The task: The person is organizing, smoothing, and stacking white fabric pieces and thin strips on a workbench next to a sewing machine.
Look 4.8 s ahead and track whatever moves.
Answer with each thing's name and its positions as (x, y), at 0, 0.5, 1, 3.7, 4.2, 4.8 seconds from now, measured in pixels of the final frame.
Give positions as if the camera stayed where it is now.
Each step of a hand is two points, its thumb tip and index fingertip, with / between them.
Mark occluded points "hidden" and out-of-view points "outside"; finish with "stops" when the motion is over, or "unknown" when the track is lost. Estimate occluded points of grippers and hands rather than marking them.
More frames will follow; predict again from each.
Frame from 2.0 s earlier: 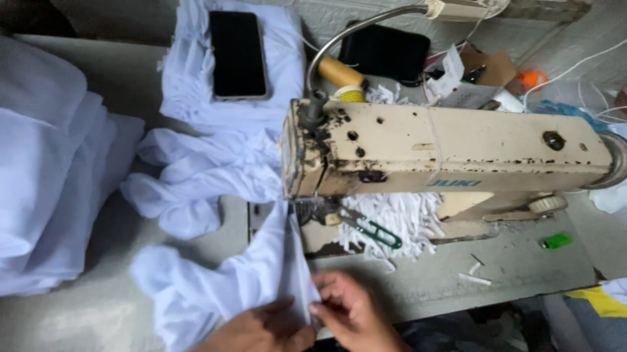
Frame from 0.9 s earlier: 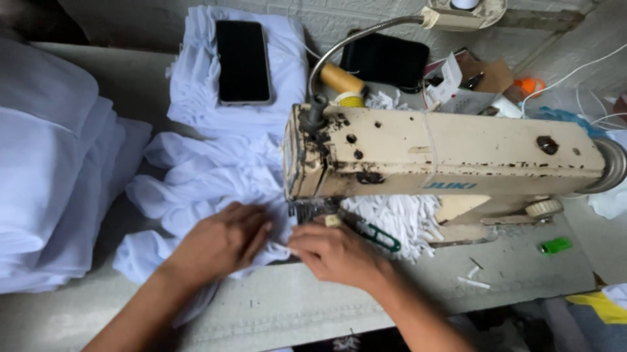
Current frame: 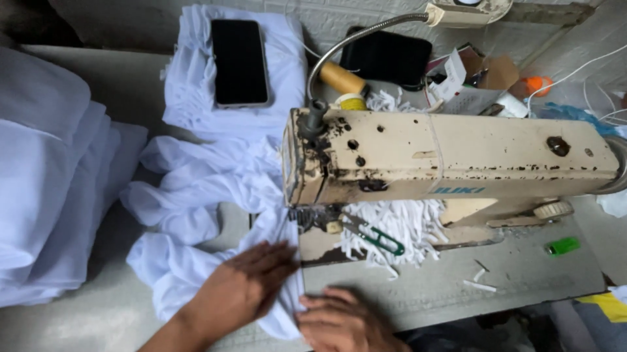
white fabric piece: (211, 269) (205, 252) (207, 258) (191, 241) stops
left hand: (282, 284)/(300, 262) (243, 295)/(281, 266) (283, 292)/(300, 273) outside outside outside/(315, 351)
right hand: (309, 339)/(301, 336) (304, 277)/(288, 274) (303, 332)/(294, 321) outside outside outside

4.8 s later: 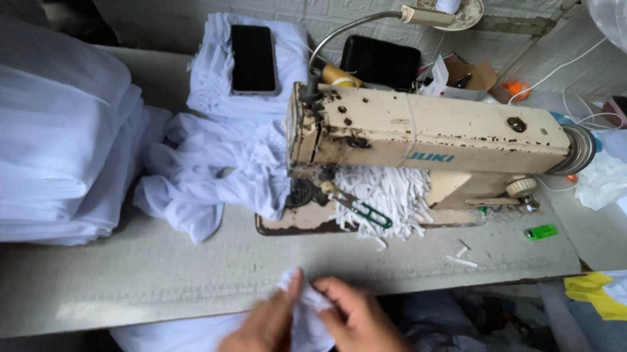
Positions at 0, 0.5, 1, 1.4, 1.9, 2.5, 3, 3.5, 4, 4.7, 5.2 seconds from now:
white fabric piece: (306, 315) (302, 264) (301, 255) (297, 253) (297, 253) (297, 253) (297, 253) (297, 253) (300, 245) (299, 243) (306, 250)
thin white elastic strip: hidden hidden hidden (326, 241) (255, 273) (287, 294) (281, 284) (292, 228) (293, 226) (294, 221) hidden
left hand: (287, 318)/(301, 285) (281, 202)/(281, 198) (273, 187)/(275, 166) (304, 280)/(301, 263) (139, 279)/(149, 262) (283, 288)/(290, 258) (282, 272)/(301, 251) (290, 202)/(288, 200) (289, 205)/(285, 195) (281, 203)/(287, 192) (307, 212)/(301, 186)
right hand: (315, 315)/(305, 296) (303, 197)/(315, 199) (346, 183)/(349, 181) (306, 268)/(305, 269) (374, 274)/(374, 269) (297, 295)/(294, 287) (292, 269)/(291, 264) (300, 205)/(299, 204) (302, 199)/(301, 194) (309, 193)/(296, 189) (432, 194)/(439, 189)

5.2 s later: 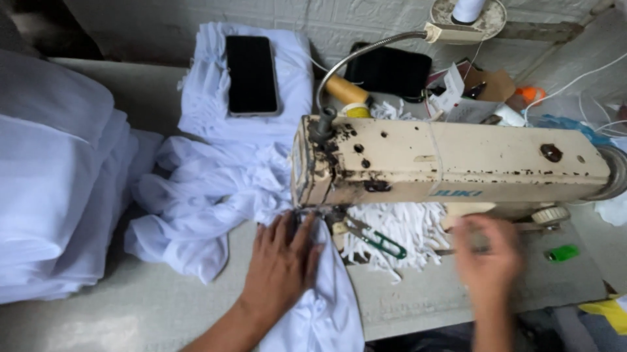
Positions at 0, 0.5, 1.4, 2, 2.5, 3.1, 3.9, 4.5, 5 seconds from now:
white fabric piece: (318, 298) (322, 296) (273, 282) (280, 298) (238, 292) (225, 300) (209, 287) (209, 277) (212, 284)
green thread snips: (377, 240) (377, 240) (340, 221) (385, 240) stops
left hand: (317, 248)/(309, 218) (324, 248)/(313, 216) (287, 240)/(309, 239) (282, 294)/(283, 271) (208, 289)/(225, 249) outside/(324, 320) (292, 270)/(302, 253) (260, 279)/(263, 272) (301, 329)/(291, 316)
right hand: (454, 225)/(463, 219) (454, 234)/(454, 229) (326, 227)/(341, 233) (316, 285)/(318, 255) (278, 346)/(288, 336) (326, 316)/(328, 287) (310, 307)/(304, 306) (297, 277)/(288, 251) (318, 317)/(322, 330)

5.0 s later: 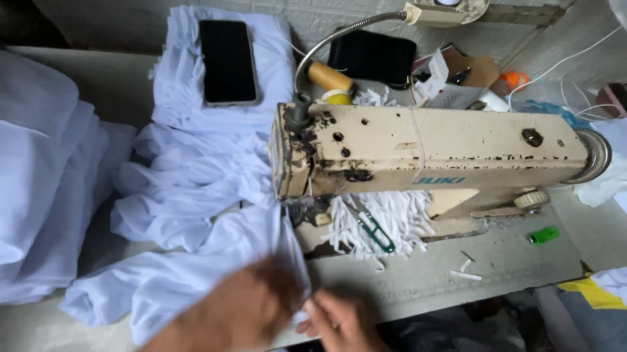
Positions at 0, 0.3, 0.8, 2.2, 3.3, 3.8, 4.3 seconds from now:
white fabric piece: (196, 279) (217, 287) (200, 273) (227, 286) (203, 265) (215, 275) (203, 261)
left hand: (289, 319)/(279, 307) (284, 334)/(299, 327) (274, 270)/(287, 250) (284, 342)/(305, 331) (245, 257)/(247, 243) (286, 288)/(275, 283) (264, 250)/(277, 230)
right hand: (306, 307)/(310, 319) (309, 316)/(295, 301) (295, 307)/(289, 306) (306, 318)/(305, 274) (294, 247)/(282, 236) (293, 338)/(288, 331) (291, 270)/(283, 270)

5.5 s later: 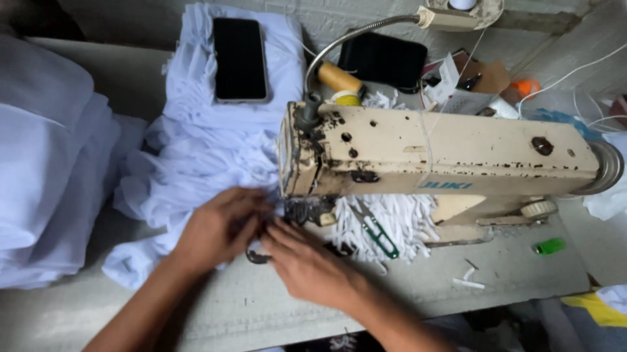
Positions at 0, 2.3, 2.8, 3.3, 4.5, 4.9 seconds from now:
white fabric piece: (196, 235) (198, 248) stops
white fabric piece: hidden outside outside (293, 340) (300, 287) (298, 296)
left hand: (256, 222)/(270, 210) outside unknown
right hand: (276, 264)/(261, 237) outside outside outside/(313, 347) (386, 228)/(383, 221) (310, 345)/(306, 334)

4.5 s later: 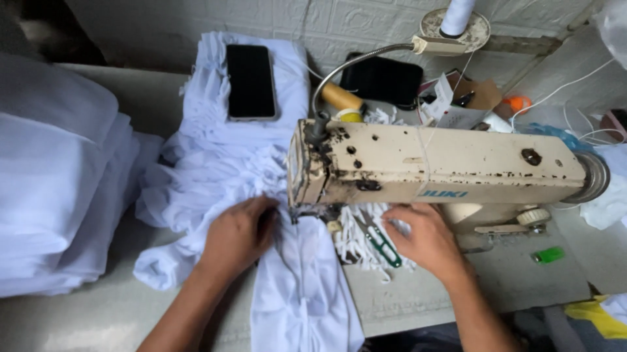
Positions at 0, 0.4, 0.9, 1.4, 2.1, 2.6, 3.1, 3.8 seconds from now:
thin white elastic strip: hidden (309, 318) (250, 305) (289, 331) (287, 314) (294, 265) (295, 263) (293, 252)
left hand: (274, 222)/(277, 210) (318, 334)/(315, 312) (142, 309)/(149, 296) (216, 298)/(221, 284) (290, 296)/(298, 274) (291, 235)/(292, 234) (291, 232)/(284, 223) (277, 239)/(289, 227)
right hand: (384, 226)/(381, 220) (314, 326)/(311, 315) (365, 308)/(359, 300) (365, 286)/(363, 277) (296, 301)/(293, 293) (304, 235)/(302, 237) (303, 226)/(308, 216) (316, 231)/(299, 226)

